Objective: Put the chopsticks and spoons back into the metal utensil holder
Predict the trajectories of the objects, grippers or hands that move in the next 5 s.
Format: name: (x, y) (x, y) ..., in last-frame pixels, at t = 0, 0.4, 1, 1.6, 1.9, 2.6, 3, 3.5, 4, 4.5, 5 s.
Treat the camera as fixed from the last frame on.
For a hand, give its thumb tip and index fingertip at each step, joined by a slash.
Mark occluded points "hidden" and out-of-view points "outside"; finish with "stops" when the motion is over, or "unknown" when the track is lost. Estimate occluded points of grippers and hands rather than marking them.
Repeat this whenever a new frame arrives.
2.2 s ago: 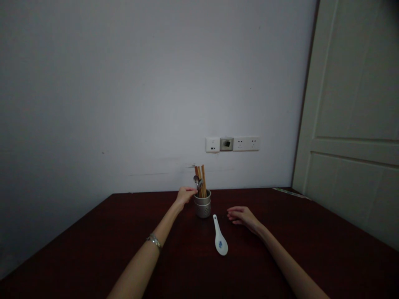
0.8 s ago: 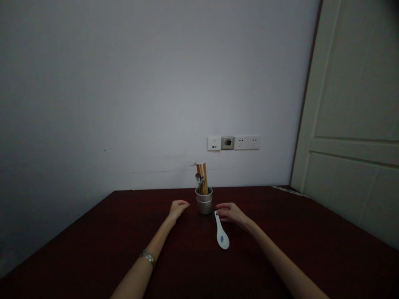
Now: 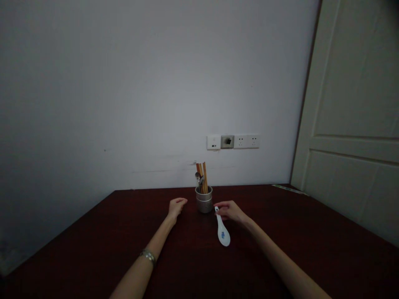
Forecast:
white ceramic soup spoon: (222, 229) (221, 204) (222, 199) (214, 190) (209, 198) (209, 195) (210, 194) (209, 193) (210, 197) (211, 172) (206, 184)
left hand: (188, 199)/(187, 201) (177, 184)/(180, 190) (221, 208)/(215, 213) (205, 190)/(203, 197) (202, 183)/(202, 186) (209, 192)/(207, 192) (213, 195)/(211, 201) (212, 195)/(209, 199) (212, 199)/(209, 201) (184, 188)/(186, 197) (179, 193)/(182, 203)
right hand: (216, 213)/(214, 207) (221, 188)/(220, 182) (224, 181)/(223, 174) (225, 187)/(223, 179) (213, 206)/(210, 199) (206, 205)/(205, 201) (207, 203)/(206, 198) (216, 183)/(214, 180) (213, 182)/(213, 183) (214, 163)/(214, 164) (208, 173)/(208, 174)

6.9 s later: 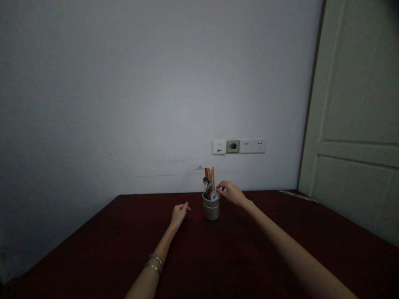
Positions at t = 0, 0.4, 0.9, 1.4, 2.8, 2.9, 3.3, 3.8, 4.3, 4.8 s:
left hand: (188, 201)/(190, 210) (207, 201)/(197, 189) (216, 203)/(207, 189) (214, 202)/(207, 190) (215, 202)/(207, 189) (215, 201)/(208, 190) (215, 201)/(207, 190) (215, 201)/(207, 190) (214, 207)/(203, 190) (197, 214)/(192, 202)
right hand: (217, 189)/(216, 189) (215, 181)/(213, 180) (213, 182)/(211, 182) (213, 181)/(212, 183) (212, 184)/(209, 185) (212, 184)/(209, 185) (212, 183)/(209, 183) (211, 183)/(209, 184) (228, 190)/(228, 193) (241, 218)/(239, 214)

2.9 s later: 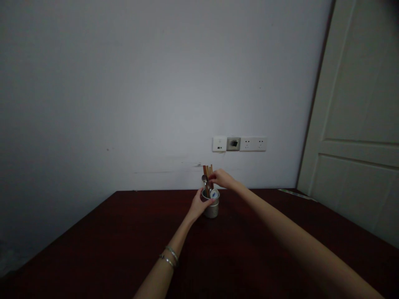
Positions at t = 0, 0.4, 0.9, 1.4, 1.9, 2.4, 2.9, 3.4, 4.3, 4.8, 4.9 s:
left hand: (214, 199)/(207, 187) (214, 199)/(206, 188) (214, 199)/(206, 187) (213, 205)/(202, 188) (195, 212)/(191, 199) (199, 216)/(194, 206) (198, 218)/(196, 210) (199, 218)/(197, 210) (218, 206)/(209, 192) (217, 202)/(209, 193) (217, 202)/(209, 194)
right hand: (211, 182)/(208, 183) (212, 180)/(208, 181) (210, 181)/(208, 182) (227, 188)/(227, 191) (239, 216)/(237, 212) (242, 217)/(238, 212) (244, 220)/(239, 214) (243, 220)/(239, 214) unknown

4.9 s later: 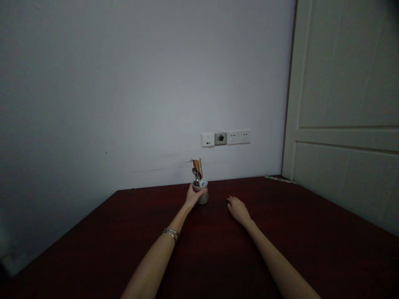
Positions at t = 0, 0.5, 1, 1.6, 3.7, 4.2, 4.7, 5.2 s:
white ceramic soup spoon: (203, 184) (203, 184) (203, 184) (203, 184) (203, 184) (203, 184) (203, 184) (128, 209)
metal utensil holder: (201, 194) (188, 191) (145, 202) (126, 219) (124, 223) stops
left hand: (205, 190)/(199, 184) (192, 187)/(186, 181) (148, 197)/(143, 191) (130, 213)/(124, 205) (116, 228)/(121, 220) unknown
right hand: (230, 204)/(227, 199) (229, 204)/(227, 200) (230, 205)/(227, 201) (229, 206)/(228, 201) (226, 202)/(224, 201) (171, 189)/(169, 187) (125, 199)/(124, 201) (126, 203)/(123, 203)

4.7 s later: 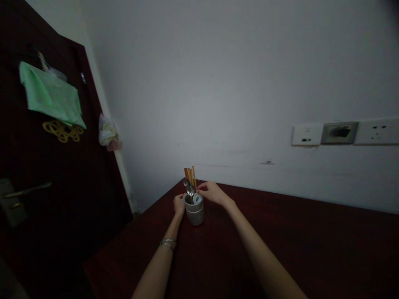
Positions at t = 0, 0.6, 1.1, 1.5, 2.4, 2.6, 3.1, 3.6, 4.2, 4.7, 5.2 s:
white ceramic soup spoon: (197, 199) (197, 198) (196, 199) (196, 199) (196, 194) (196, 189) (201, 173) (193, 162) (204, 164) (216, 191) (216, 197)
right hand: (198, 191)/(196, 192) (198, 195)/(195, 193) (198, 194)/(195, 195) (196, 194)/(195, 196) (197, 185)/(195, 187) (199, 178)/(198, 178) (209, 163)/(206, 161) (198, 176)/(197, 173) (209, 176)/(207, 180) (221, 193)/(218, 196) (221, 195)/(218, 200)

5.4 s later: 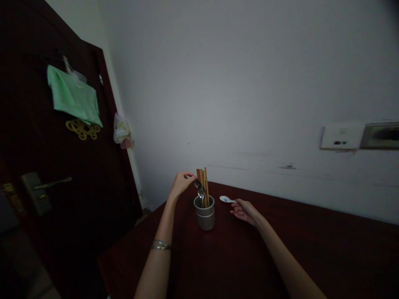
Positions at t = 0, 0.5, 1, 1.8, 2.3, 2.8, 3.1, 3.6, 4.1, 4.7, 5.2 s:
large metal spoon: (201, 197) (201, 197) (202, 197) (201, 187) (186, 197) (169, 227) (172, 237) stops
left hand: (196, 177)/(196, 177) (201, 184)/(202, 185) (200, 187)/(202, 187) (196, 167)/(197, 167) (177, 169)/(177, 171) (168, 211)/(167, 212) (172, 217)/(170, 219) (174, 218)/(174, 219) (186, 195)/(186, 194) (201, 193)/(200, 195) (202, 195)/(201, 196)
right hand: (235, 200)/(232, 205) (238, 201)/(236, 207) (242, 202)/(242, 207) (229, 183)/(228, 185) (239, 182)/(237, 187) (260, 207)/(258, 208) stops

